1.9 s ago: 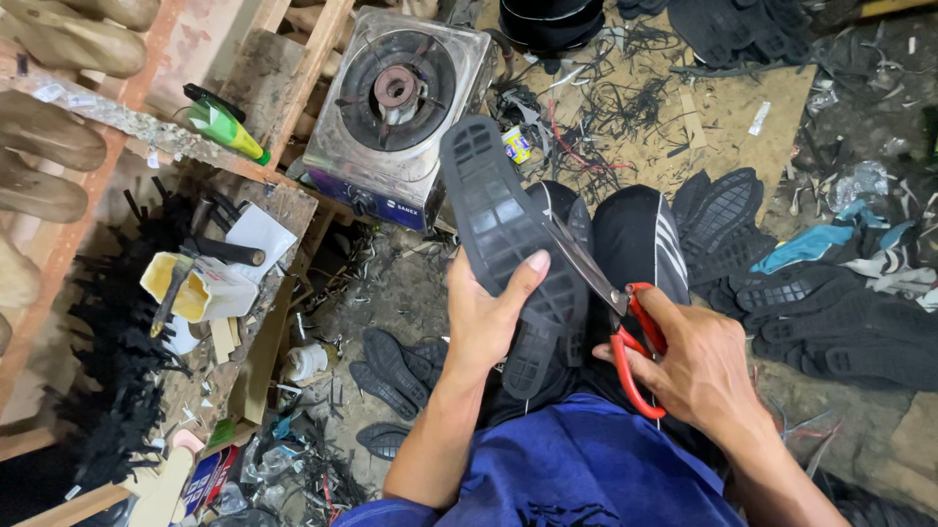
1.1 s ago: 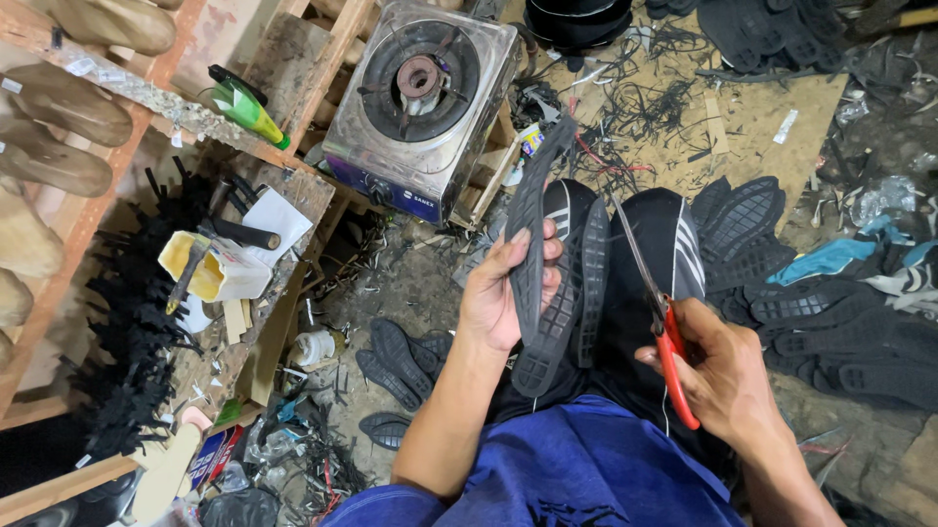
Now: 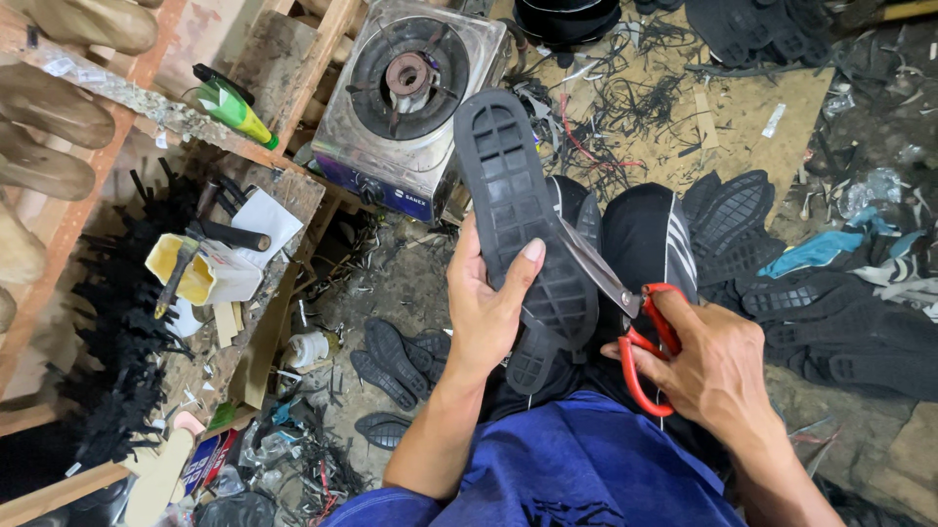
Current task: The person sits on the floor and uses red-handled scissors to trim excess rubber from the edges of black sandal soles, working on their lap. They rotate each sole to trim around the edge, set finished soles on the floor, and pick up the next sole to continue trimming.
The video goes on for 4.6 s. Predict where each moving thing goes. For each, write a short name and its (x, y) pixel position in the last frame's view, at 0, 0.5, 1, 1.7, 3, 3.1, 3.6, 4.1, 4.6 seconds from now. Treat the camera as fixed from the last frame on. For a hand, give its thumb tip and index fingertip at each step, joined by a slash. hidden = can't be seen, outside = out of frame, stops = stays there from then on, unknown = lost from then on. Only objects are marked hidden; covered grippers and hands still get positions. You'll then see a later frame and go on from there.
red-handled scissors: (629, 306) (633, 308) (655, 302) (641, 295) (635, 320) (638, 320) (653, 307) (651, 304) (662, 307)
black rubber sandal sole: (523, 220) (520, 216) (547, 263) (553, 292) (519, 300) (517, 305) (527, 261) (538, 167) (577, 242)
left hand: (538, 246)/(515, 196) (533, 244)/(511, 196) (535, 251)/(511, 203) (561, 274)/(559, 250) (542, 295)/(542, 276) (536, 300)/(537, 284) (516, 250)/(508, 214) (494, 243)/(501, 208) (586, 302)/(607, 259)
right hand: (610, 350)/(661, 316) (616, 354)/(659, 317) (632, 339)/(667, 317) (617, 340)/(659, 289) (633, 366)/(653, 303) (633, 367)/(662, 315) (635, 349)/(674, 326) (630, 343)/(662, 317) (643, 336)/(660, 318)

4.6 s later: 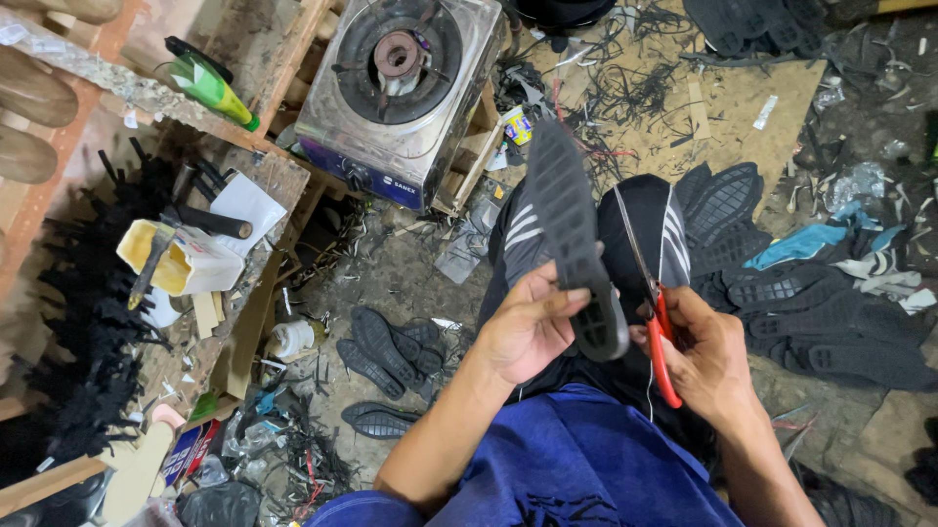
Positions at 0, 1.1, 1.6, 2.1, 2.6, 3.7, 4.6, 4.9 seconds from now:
red-handled scissors: (654, 300) (635, 305) (632, 305) (630, 306) (631, 307) (625, 290) (606, 289) (617, 293)
black rubber sandal sole: (572, 234) (547, 248) (549, 252) (552, 256) (546, 254) (449, 236) (446, 295) (442, 239)
left hand: (580, 296)/(602, 252) (555, 277)/(551, 239) (557, 277)/(555, 241) (560, 277)/(560, 244) (557, 272)/(557, 239) (525, 256)/(471, 219) (548, 281)/(487, 230) (519, 266)/(467, 224)
right hand: (634, 329)/(651, 312) (618, 340)/(640, 321) (616, 342)/(641, 318) (615, 343)/(644, 325) (617, 341)/(643, 323) (603, 330)/(648, 283) (575, 334)/(632, 291) (595, 335)/(645, 303)

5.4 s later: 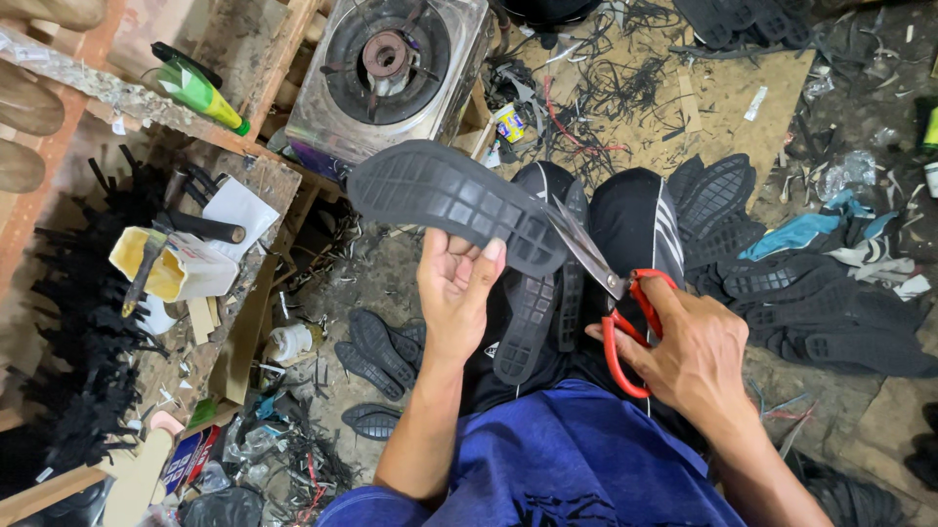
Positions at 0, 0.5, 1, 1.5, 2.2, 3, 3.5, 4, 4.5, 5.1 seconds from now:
black rubber sandal sole: (460, 202) (482, 205) (483, 202) (506, 217) (506, 224) (514, 239) stops
left hand: (497, 244)/(476, 210) (515, 257)/(499, 207) (516, 242)/(500, 201) (537, 262)/(499, 208) (523, 251)/(503, 210) (523, 250)/(514, 214) stops

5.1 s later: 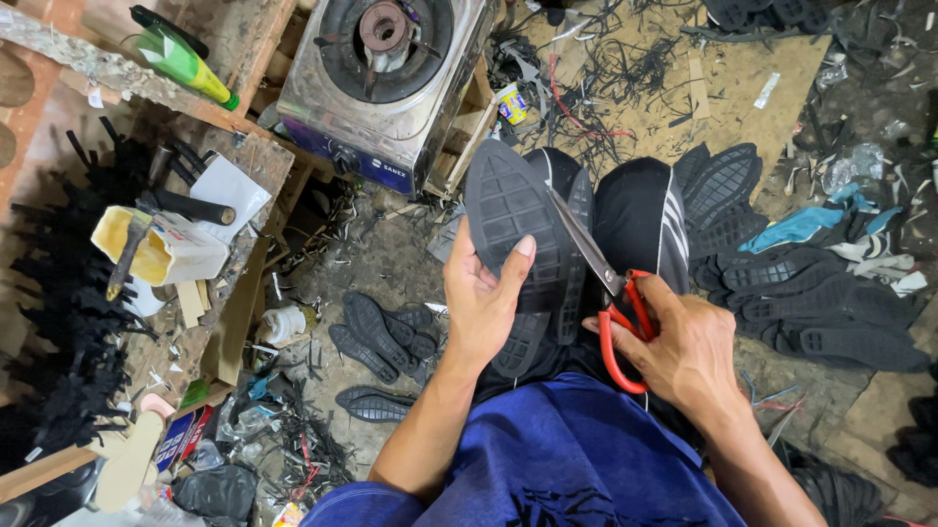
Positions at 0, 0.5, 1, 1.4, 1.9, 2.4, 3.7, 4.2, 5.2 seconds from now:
black rubber sandal sole: (517, 234) (533, 238) (522, 245) (535, 254) (534, 255) (534, 254) (540, 260) (540, 260) (547, 270)
left hand: (528, 242)/(514, 204) (542, 251)/(529, 211) (527, 239)/(518, 205) (541, 247)/(532, 219) (543, 248)/(534, 220) (540, 246)/(534, 222) (547, 254)/(541, 226) (546, 253)/(536, 217) (554, 268)/(541, 216)

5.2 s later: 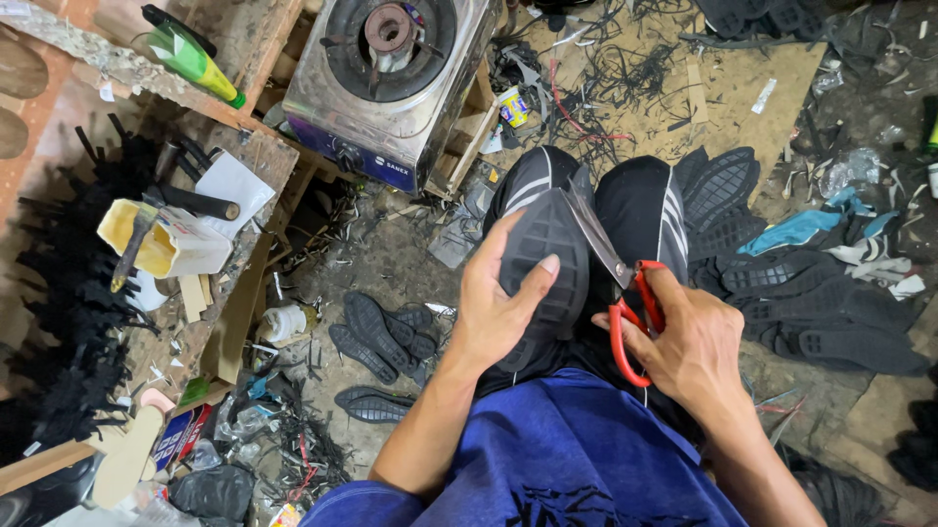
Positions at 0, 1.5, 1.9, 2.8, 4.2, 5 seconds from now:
red-handled scissors: (623, 278) (624, 278) (622, 278) (623, 277) (619, 281) (638, 290)
left hand: (554, 262)/(541, 212) (564, 270)/(551, 221) (564, 270)/(552, 222) (567, 268)/(551, 220) (554, 261)/(545, 221) (544, 254)/(525, 198)
right hand: (600, 318)/(647, 279) (602, 314)/(647, 300) (602, 312)/(649, 306) (605, 312)/(650, 298) (592, 322)/(642, 275) (610, 317)/(624, 302)

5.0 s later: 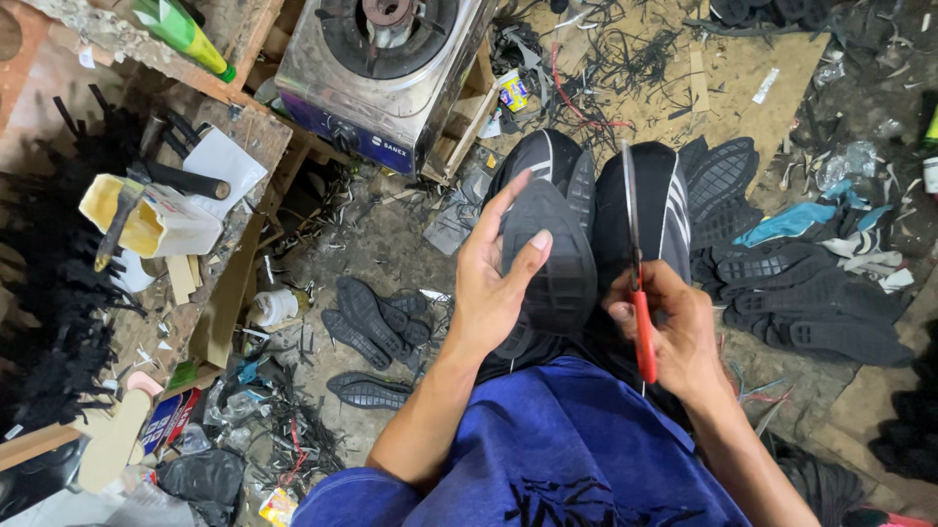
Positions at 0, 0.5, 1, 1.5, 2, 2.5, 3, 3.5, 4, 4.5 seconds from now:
red-handled scissors: (638, 278) (643, 265) (684, 228) (674, 227) (705, 216) (719, 205) (727, 200) (730, 207) stops
black rubber sandal sole: (548, 256) (527, 225) (541, 204) (520, 185) (461, 194) (421, 227) (416, 184) (405, 219) (384, 216) (369, 204)
left hand: (546, 240)/(527, 182) (517, 219)/(502, 173) (570, 268)/(557, 182) (536, 230)/(514, 163) (463, 226)/(451, 190) (408, 225)/(475, 181) (430, 216)/(442, 192) (374, 230)/(399, 210) (372, 235)/(397, 226) (380, 237)/(397, 214)
right hand: (609, 305)/(624, 291) (590, 321)/(604, 286) (666, 267)/(643, 263) (644, 245)/(637, 253) (676, 231)/(668, 238) (701, 212)/(690, 221) (708, 196)/(690, 207) (715, 188)/(695, 201) stops

